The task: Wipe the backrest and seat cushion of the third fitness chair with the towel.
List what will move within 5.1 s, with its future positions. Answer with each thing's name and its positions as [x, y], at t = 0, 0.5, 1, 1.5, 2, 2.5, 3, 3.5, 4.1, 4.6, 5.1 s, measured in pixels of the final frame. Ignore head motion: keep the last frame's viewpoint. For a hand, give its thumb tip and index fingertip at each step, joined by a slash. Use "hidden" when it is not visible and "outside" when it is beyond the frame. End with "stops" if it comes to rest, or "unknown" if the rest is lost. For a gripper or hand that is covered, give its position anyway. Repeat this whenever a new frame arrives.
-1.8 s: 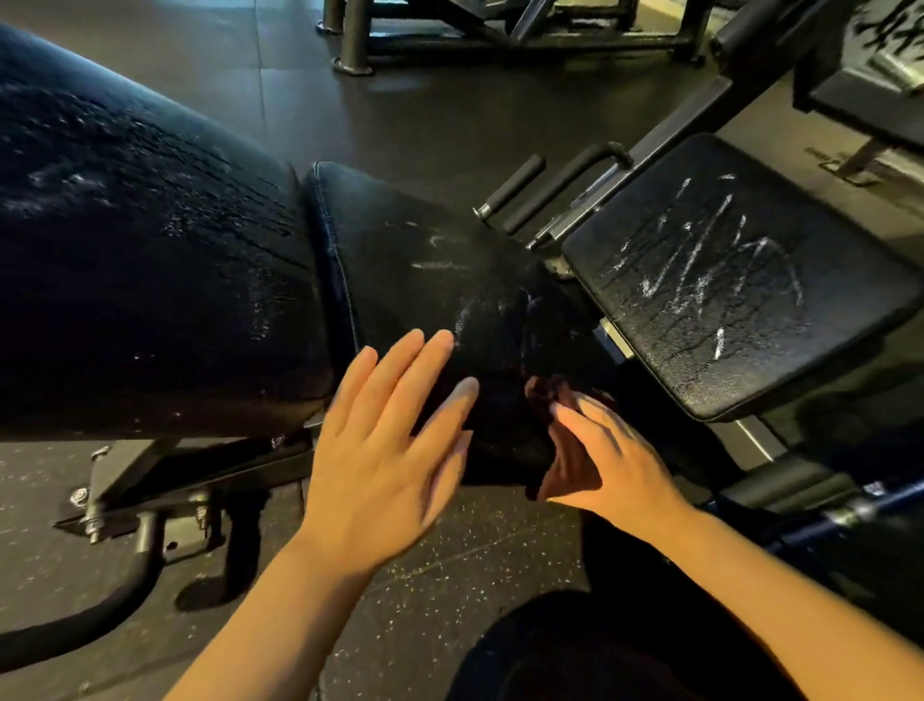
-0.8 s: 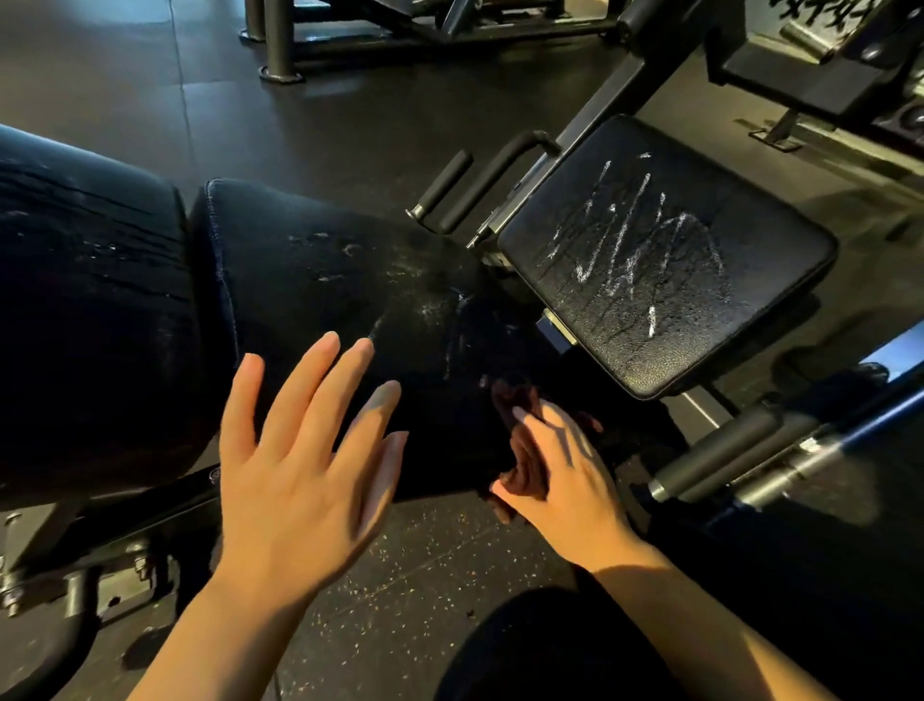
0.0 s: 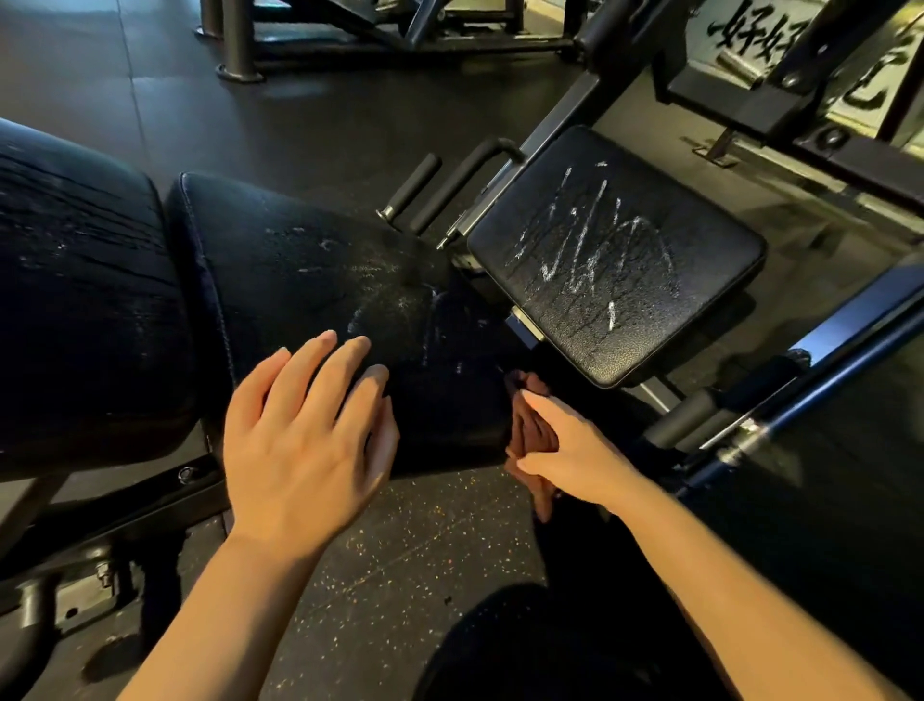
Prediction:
brown towel: [531, 438] [527, 393] [507, 370] [459, 421] [526, 429] [345, 436] [509, 433] [276, 378] [457, 387] [523, 400] [320, 351]
left hand: [373, 387]/[366, 360] [368, 402]/[363, 360] [370, 397]/[370, 361] [375, 401]/[369, 362] [376, 399]/[368, 358] [296, 445]/[309, 375] [194, 415]/[144, 326] [191, 382]/[149, 309] [342, 393]/[338, 334] [274, 437]/[264, 337] [245, 389]/[215, 283]
right hand: [521, 456]/[521, 391] [523, 335]/[522, 341] [511, 356]/[510, 356] [465, 422]/[443, 388] [526, 390]/[509, 368] [330, 418]/[283, 367] [510, 387]/[490, 366] [264, 363]/[213, 323] [441, 366]/[412, 336] [510, 371]/[492, 364] [339, 263]/[293, 187]

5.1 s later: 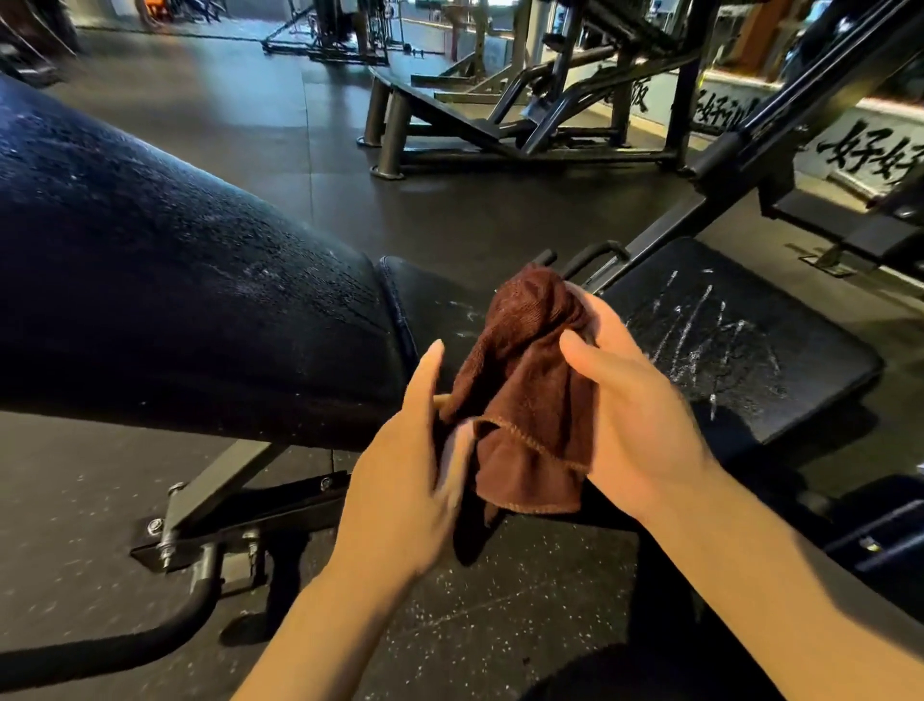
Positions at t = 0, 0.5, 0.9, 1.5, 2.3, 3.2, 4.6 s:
brown towel: [528, 390] [516, 447] [511, 440] [606, 461] [588, 477] [449, 407] [594, 474]
left hand: [480, 407]/[466, 340] [410, 408]/[410, 374] [482, 443]/[477, 416] [501, 431]/[506, 390] [512, 436]/[511, 389] [351, 433]/[361, 410] [505, 474]/[500, 427]
right hand: [558, 338]/[527, 290] [572, 414]/[560, 387] [492, 416]/[504, 386] [598, 433]/[603, 419] [582, 528]/[572, 445] [391, 417]/[415, 330] [585, 509]/[589, 433]

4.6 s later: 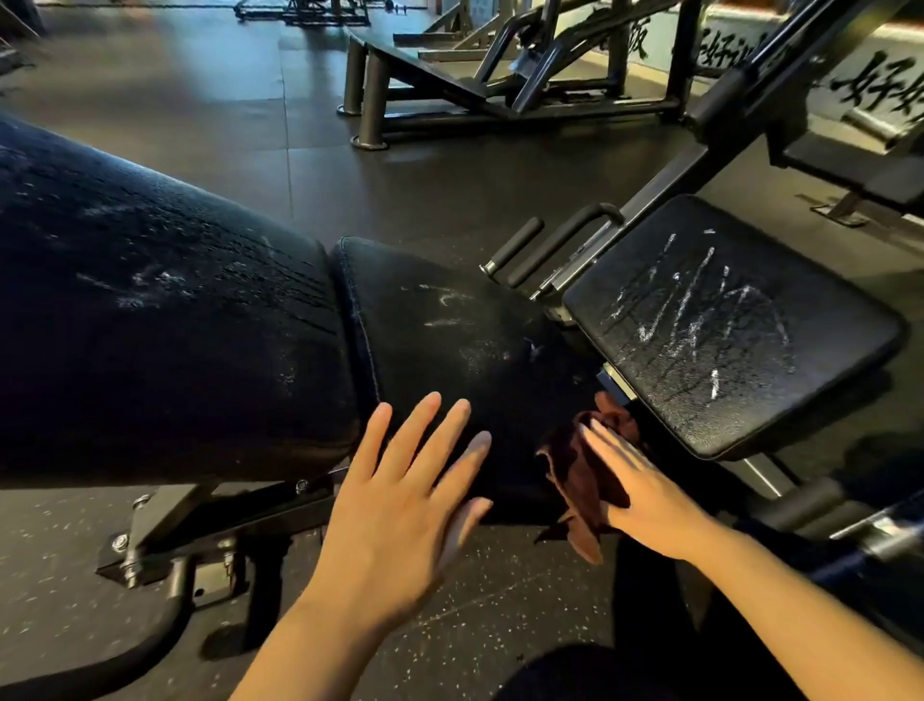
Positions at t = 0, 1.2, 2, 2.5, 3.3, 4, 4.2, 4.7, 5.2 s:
brown towel: [585, 470] [415, 407] [325, 409] [16, 390] outside [9, 377] [277, 396] [587, 374] [764, 368]
left hand: [474, 489]/[471, 432] [278, 475]/[279, 430] outside outside outside outside outside [486, 361]/[466, 288] [715, 374]/[679, 398]
right hand: [576, 508]/[579, 425] [343, 427]/[336, 347] [312, 456]/[259, 346] outside outside [85, 440]/outside [305, 427]/[218, 376] [639, 265]/[578, 298] [790, 280]/[748, 308]

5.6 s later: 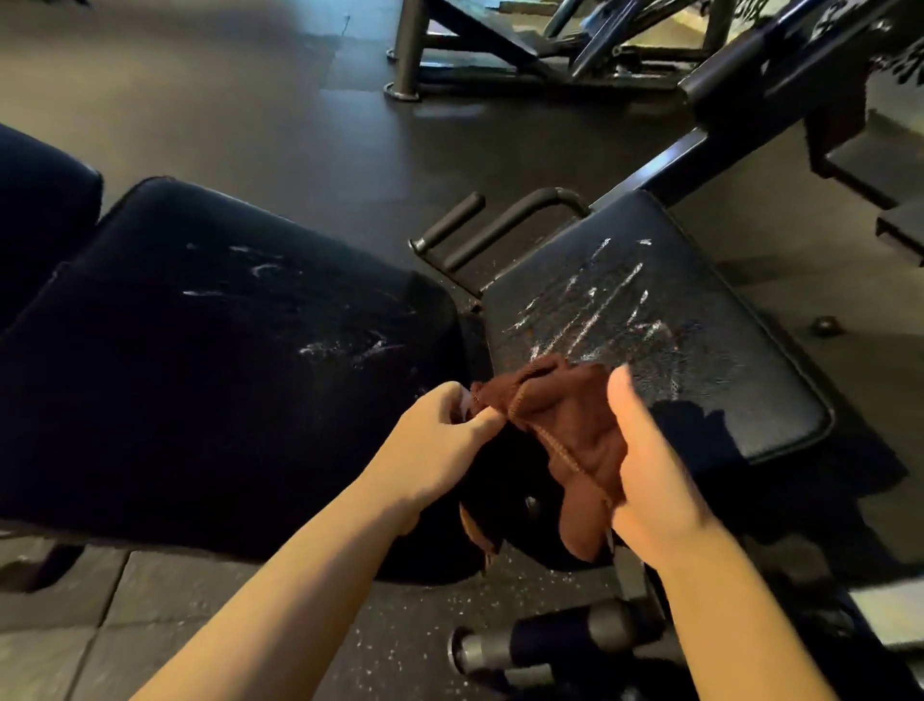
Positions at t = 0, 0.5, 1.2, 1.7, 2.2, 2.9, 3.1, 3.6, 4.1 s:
brown towel: [549, 441] [569, 468] [661, 385] [639, 362] [539, 475] [531, 432] [530, 424] [573, 442] [546, 428]
left hand: [518, 402]/[479, 418] [586, 418]/[587, 429] [484, 462]/[483, 462] [466, 504]/[470, 485] [368, 504]/[373, 497] [399, 482]/[389, 488] [434, 480]/[387, 483] [400, 480]/[379, 480] [394, 482]/[382, 473]
right hand: [612, 366]/[514, 399] [584, 464]/[574, 398] [603, 412]/[641, 362] [609, 382]/[641, 343] [555, 457]/[499, 441] [497, 430]/[524, 423] [498, 426]/[521, 422] [590, 447]/[575, 429] [507, 463]/[519, 442]

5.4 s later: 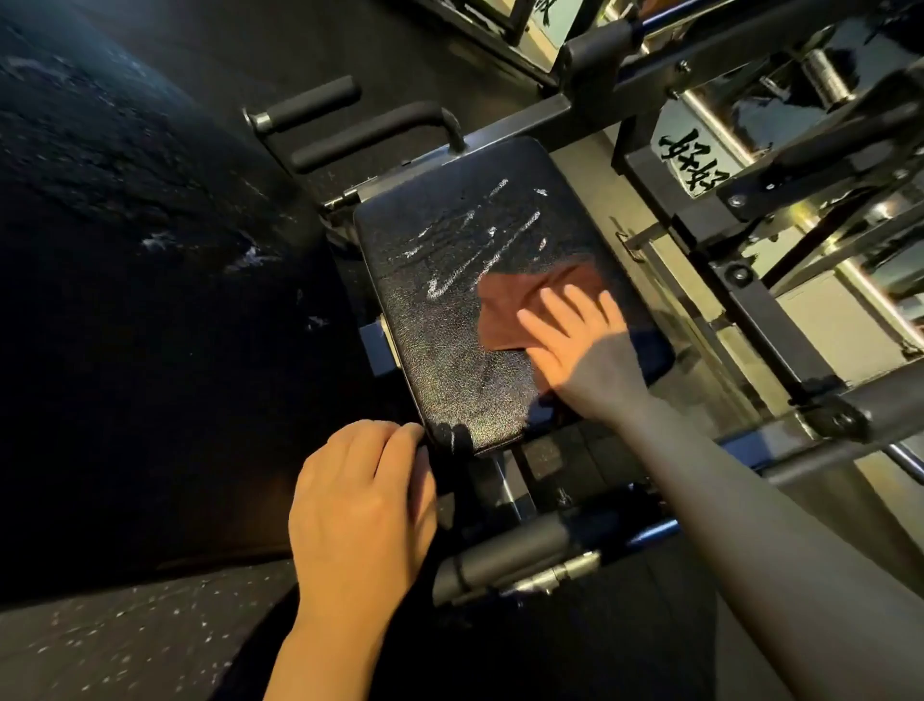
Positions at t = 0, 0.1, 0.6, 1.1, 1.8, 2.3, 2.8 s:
brown towel: [541, 315] [470, 371] [484, 410] [506, 415] [577, 405] [558, 415] [664, 345]
left hand: [415, 453]/[406, 433] [417, 456]/[409, 435] [418, 463]/[412, 444] [523, 434]/[531, 383] [603, 423]/[640, 363] [543, 446]/[591, 397] [683, 362]/[703, 334]
right hand: [530, 349]/[527, 321] [482, 422]/[471, 389] [505, 440]/[481, 445] [574, 431]/[558, 419] [644, 463]/[612, 466] [630, 460]/[621, 496] [629, 462]/[619, 495]

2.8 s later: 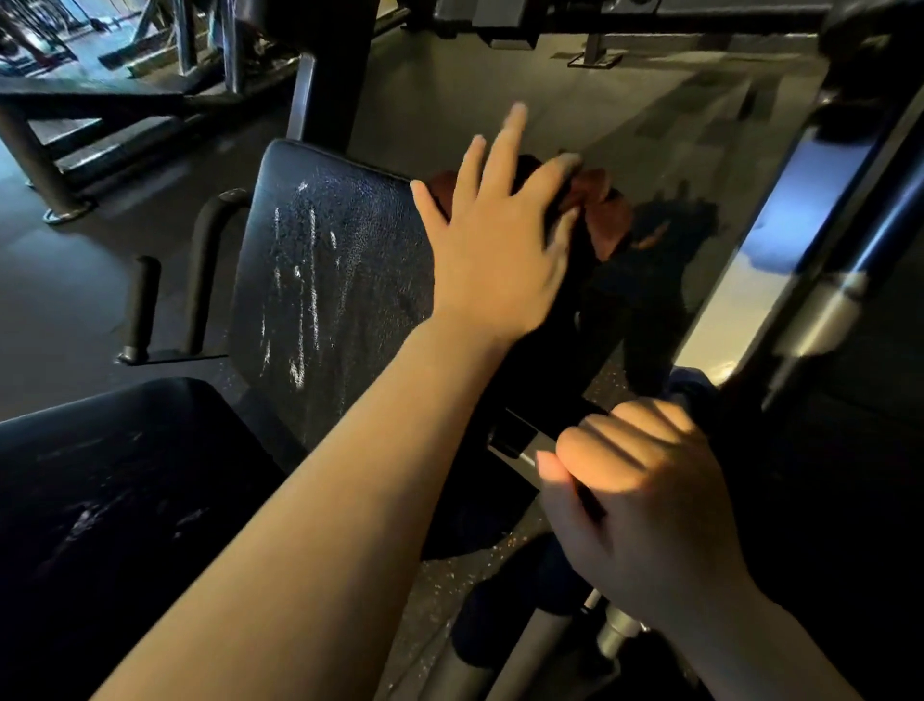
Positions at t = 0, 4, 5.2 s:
brown towel: [531, 210] hidden [481, 234]

